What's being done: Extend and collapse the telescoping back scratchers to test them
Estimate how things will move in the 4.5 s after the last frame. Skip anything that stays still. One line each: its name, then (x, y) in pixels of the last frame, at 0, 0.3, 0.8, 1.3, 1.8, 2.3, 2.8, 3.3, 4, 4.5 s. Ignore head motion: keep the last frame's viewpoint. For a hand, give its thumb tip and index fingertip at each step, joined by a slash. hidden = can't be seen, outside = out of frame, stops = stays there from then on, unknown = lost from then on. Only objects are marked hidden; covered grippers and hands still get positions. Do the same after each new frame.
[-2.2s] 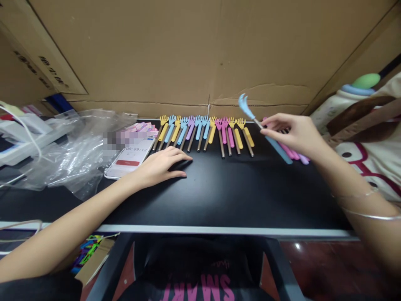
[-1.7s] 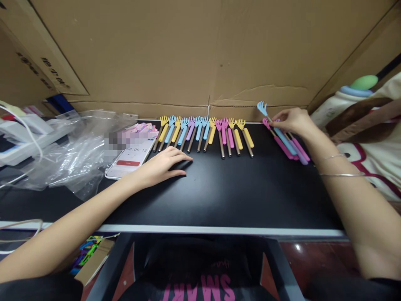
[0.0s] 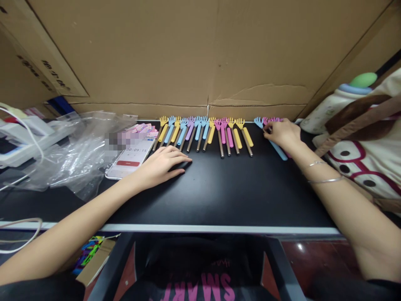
yellow scratcher claw with metal rod: (245, 138) (245, 138) (245, 138) (246, 139) (250, 145) (266, 167) (258, 181) (213, 177) (198, 174) (200, 176)
yellow handle sleeve: (248, 137) (248, 137) (248, 137) (249, 138) (254, 145) (271, 168) (283, 190) (232, 175) (233, 171) (242, 170)
left hand: (185, 170)/(191, 161) (185, 170)/(191, 162) (185, 169)/(191, 163) (185, 170)/(191, 163) (185, 169)/(190, 163) (185, 169)/(191, 163) (185, 169)/(190, 163) (188, 169)/(192, 163) (185, 170)/(184, 171) (195, 174)/(194, 169)
right hand: (264, 133)/(264, 129) (264, 133)/(265, 130) (248, 132)/(249, 130) (244, 136)/(247, 133) (249, 145)/(250, 140) (266, 168)/(266, 160) (284, 197)/(271, 185) (239, 181)/(225, 177) (234, 170)/(225, 168) (238, 174)/(234, 165)

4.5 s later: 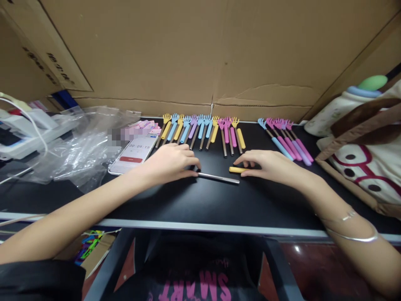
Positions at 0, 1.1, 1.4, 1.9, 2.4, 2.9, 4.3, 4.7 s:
yellow scratcher claw with metal rod: (202, 175) (187, 150) (189, 151) (187, 150) (189, 150) (188, 150) stops
yellow handle sleeve: (244, 171) (251, 135) (249, 147) (244, 153) stops
left hand: (198, 173)/(197, 167) (201, 154)/(203, 150) (201, 154)/(201, 152) (201, 153)/(203, 150) (202, 153)/(204, 149) (201, 152)/(204, 148) (201, 151)/(208, 144) (201, 152)/(208, 145)
right hand: (240, 174)/(237, 165) (247, 138)/(243, 133) (241, 148)/(242, 144) (236, 155)/(235, 151) (237, 156)/(234, 152) (238, 156)/(235, 151) (236, 155)/(232, 152) (235, 156)/(231, 156)

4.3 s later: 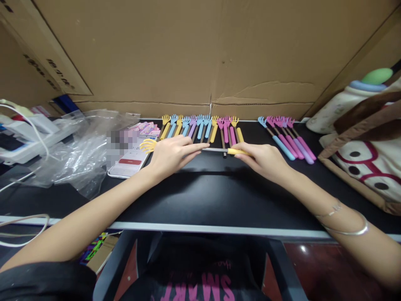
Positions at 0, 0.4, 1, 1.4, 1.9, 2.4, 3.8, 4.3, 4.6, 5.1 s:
yellow scratcher claw with metal rod: (185, 148) (185, 149) (188, 153) (189, 156) (191, 156) (186, 151) (184, 150) (188, 154) stops
left hand: (200, 151)/(207, 144) (199, 152)/(206, 146) (200, 156)/(205, 152) (200, 157)/(206, 154) (202, 156)/(208, 156) (201, 154)/(205, 149) (200, 154)/(203, 148) (200, 155)/(204, 152) (201, 157)/(206, 156) (201, 158)/(205, 155)
right hand: (235, 155)/(232, 151) (235, 155)/(231, 156) (236, 158)/(234, 155) (236, 158)/(235, 154) (236, 155)/(237, 150) (235, 157)/(235, 153) (234, 155)/(232, 163) (234, 155)/(235, 154) stops

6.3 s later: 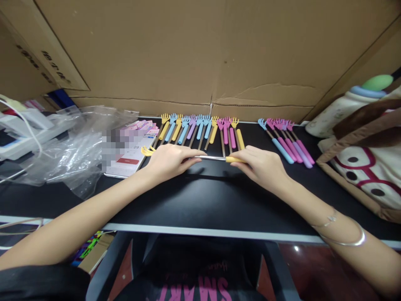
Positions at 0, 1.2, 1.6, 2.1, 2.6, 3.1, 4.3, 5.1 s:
left hand: (199, 159)/(203, 153) (201, 159)/(204, 154) (200, 158)/(198, 154) (203, 162)/(201, 165) (202, 159)/(203, 155) (201, 157)/(207, 150) (202, 156)/(206, 150) (202, 158)/(202, 153)
right hand: (233, 162)/(232, 158) (230, 165)/(227, 166) (231, 163)/(229, 160) (232, 164)/(232, 158) (233, 161)/(233, 155) (230, 165)/(226, 161) (235, 157)/(232, 159) (232, 161)/(238, 158)

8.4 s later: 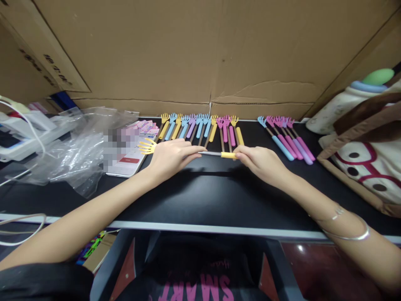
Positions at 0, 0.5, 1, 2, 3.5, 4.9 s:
left hand: (201, 153)/(203, 149) (202, 154)/(204, 150) (203, 155)/(205, 151) (202, 153)/(203, 149) (191, 150)/(194, 145) (196, 155)/(199, 150)

